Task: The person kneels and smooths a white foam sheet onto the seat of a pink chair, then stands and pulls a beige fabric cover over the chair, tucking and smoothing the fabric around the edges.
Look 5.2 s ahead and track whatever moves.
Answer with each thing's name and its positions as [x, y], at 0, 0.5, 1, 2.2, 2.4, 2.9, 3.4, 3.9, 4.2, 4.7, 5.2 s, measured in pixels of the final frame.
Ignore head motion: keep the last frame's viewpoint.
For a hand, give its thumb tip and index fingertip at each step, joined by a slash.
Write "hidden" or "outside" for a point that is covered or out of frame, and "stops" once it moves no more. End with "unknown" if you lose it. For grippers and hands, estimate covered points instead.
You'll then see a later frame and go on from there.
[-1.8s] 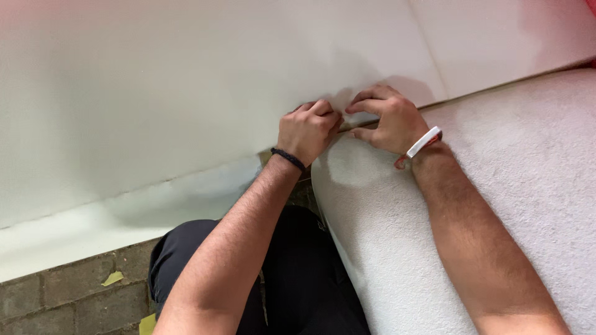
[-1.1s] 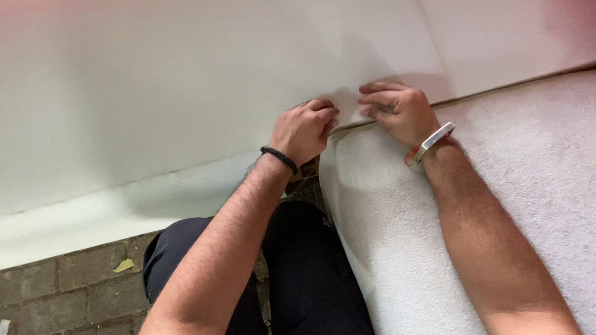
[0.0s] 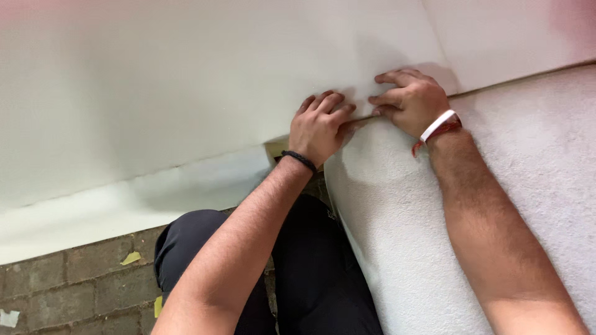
left hand: [355, 125]/[351, 108] [350, 120]/[349, 109] [353, 120]/[351, 108] [333, 110]/[313, 73] [334, 111]/[313, 73] [335, 109]/[314, 72] [335, 109]/[314, 71] [338, 106]/[315, 68] [338, 95]/[316, 62] [332, 92]/[316, 51] [325, 95]/[312, 53]
right hand: [374, 111]/[372, 100] [375, 110]/[375, 100] [372, 110]/[377, 80] [352, 116]/[360, 110] [349, 122]/[360, 110] [355, 120]/[360, 109] [354, 120]/[359, 109] [360, 121]/[362, 107] [367, 119]/[369, 106] [377, 124]/[381, 116] [369, 124]/[372, 119]

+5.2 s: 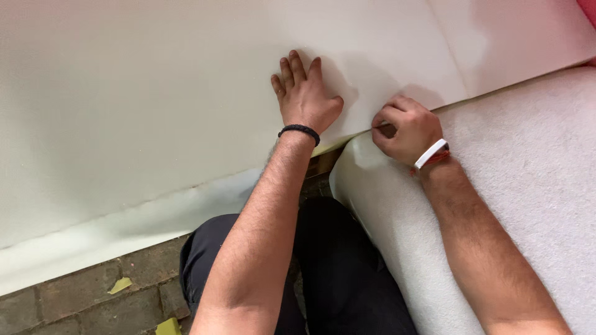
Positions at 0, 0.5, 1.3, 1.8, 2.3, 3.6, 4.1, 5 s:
left hand: [327, 99]/[312, 56] [329, 102]/[311, 61] [328, 101]/[309, 61] [329, 101]/[310, 61] [329, 101]/[310, 61] [377, 126]/[361, 79] [386, 129]/[370, 84] [448, 111]/[439, 71]
right hand: [375, 128]/[378, 124] [379, 131]/[382, 127] [365, 131]/[370, 128] [372, 132]/[375, 129] [364, 131]/[370, 128] [403, 119]/[407, 98] [523, 124]/[565, 98] [500, 74]/[548, 52]

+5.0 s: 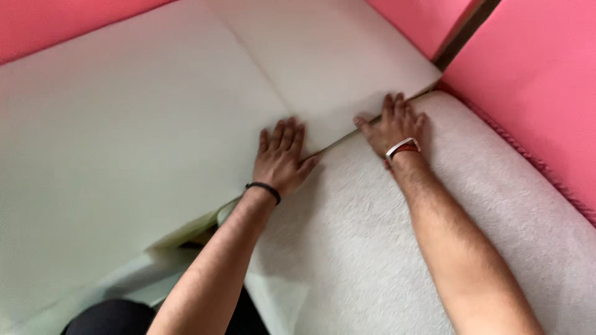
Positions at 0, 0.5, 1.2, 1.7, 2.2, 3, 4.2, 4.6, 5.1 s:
left hand: [318, 157]/[303, 124] [130, 194]/[100, 161] outside unknown
right hand: [353, 116]/[390, 89] [191, 200]/[199, 138] [2, 279]/[48, 205] unknown

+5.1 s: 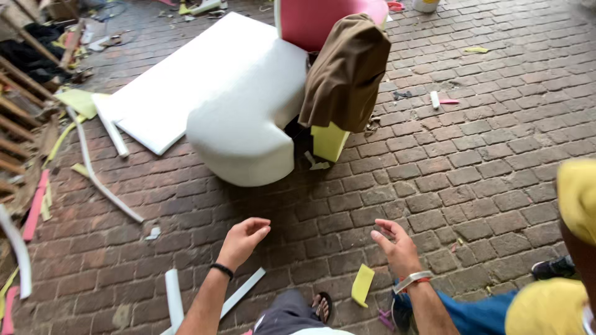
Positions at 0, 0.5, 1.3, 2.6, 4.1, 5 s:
brown and beige fabric cover: [346, 74] [346, 74] [330, 76] [320, 8] [332, 60] [339, 29]
left hand: [267, 229]/[267, 224] [303, 129]/[305, 129] [343, 66]/[329, 72] outside [364, 2]/[361, 11] [292, 3]/[304, 17]
right hand: [374, 233]/[377, 221] [396, 131]/[399, 127] [356, 43]/[358, 41] outside [331, 32]/[326, 43] outside

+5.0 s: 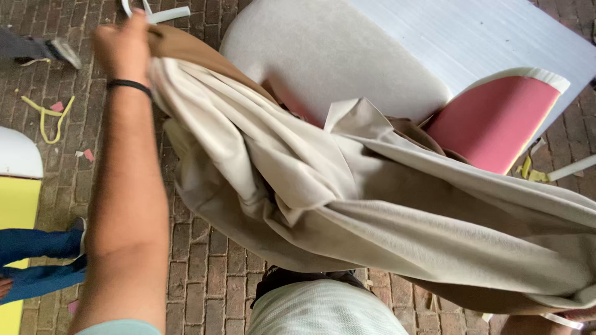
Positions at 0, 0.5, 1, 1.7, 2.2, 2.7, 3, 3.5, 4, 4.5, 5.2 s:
brown and beige fabric cover: [340, 191] [301, 167] [309, 174] [313, 178] [338, 178] [364, 195] [373, 203] [391, 196] [379, 162] [369, 181] [380, 179]
left hand: outside/[136, 28] [371, 196]/[353, 175] [399, 256]/[407, 252] [349, 194]/[350, 192] [452, 246]/[442, 233] [525, 255]/[503, 238] [563, 272]/[543, 231] [383, 239]/[371, 229] [366, 322]/[362, 317] [370, 261]/[334, 261] [372, 217]/[347, 224]
right hand: [551, 274]/[559, 270] [381, 268]/[373, 251] [396, 185]/[382, 188] [370, 267]/[361, 248] [419, 170]/[407, 161] [402, 186]/[382, 185] [386, 207]/[367, 207] [447, 172]/[428, 174] [470, 86]/[458, 92] [440, 152]/[433, 144] [394, 220]/[386, 223]

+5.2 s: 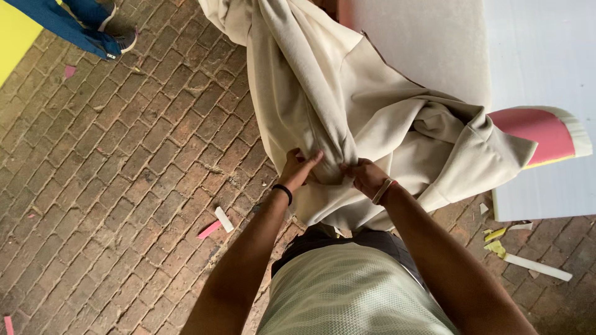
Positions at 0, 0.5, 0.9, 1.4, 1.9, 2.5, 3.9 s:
brown and beige fabric cover: [359, 121] [357, 122] [358, 125] [364, 129] [362, 126] [367, 131] [358, 131]
left hand: [324, 145]/[303, 142] [253, 169]/[249, 173] [285, 196]/[282, 191] [289, 188]/[287, 192] [279, 169]/[286, 175] [285, 170]/[286, 165] [263, 197]/[252, 198]
right hand: [341, 163]/[334, 164] [342, 204]/[344, 169] [361, 191]/[350, 190] [376, 225]/[380, 214] [345, 146]/[357, 148] [334, 209]/[336, 186] [327, 191]/[329, 179]

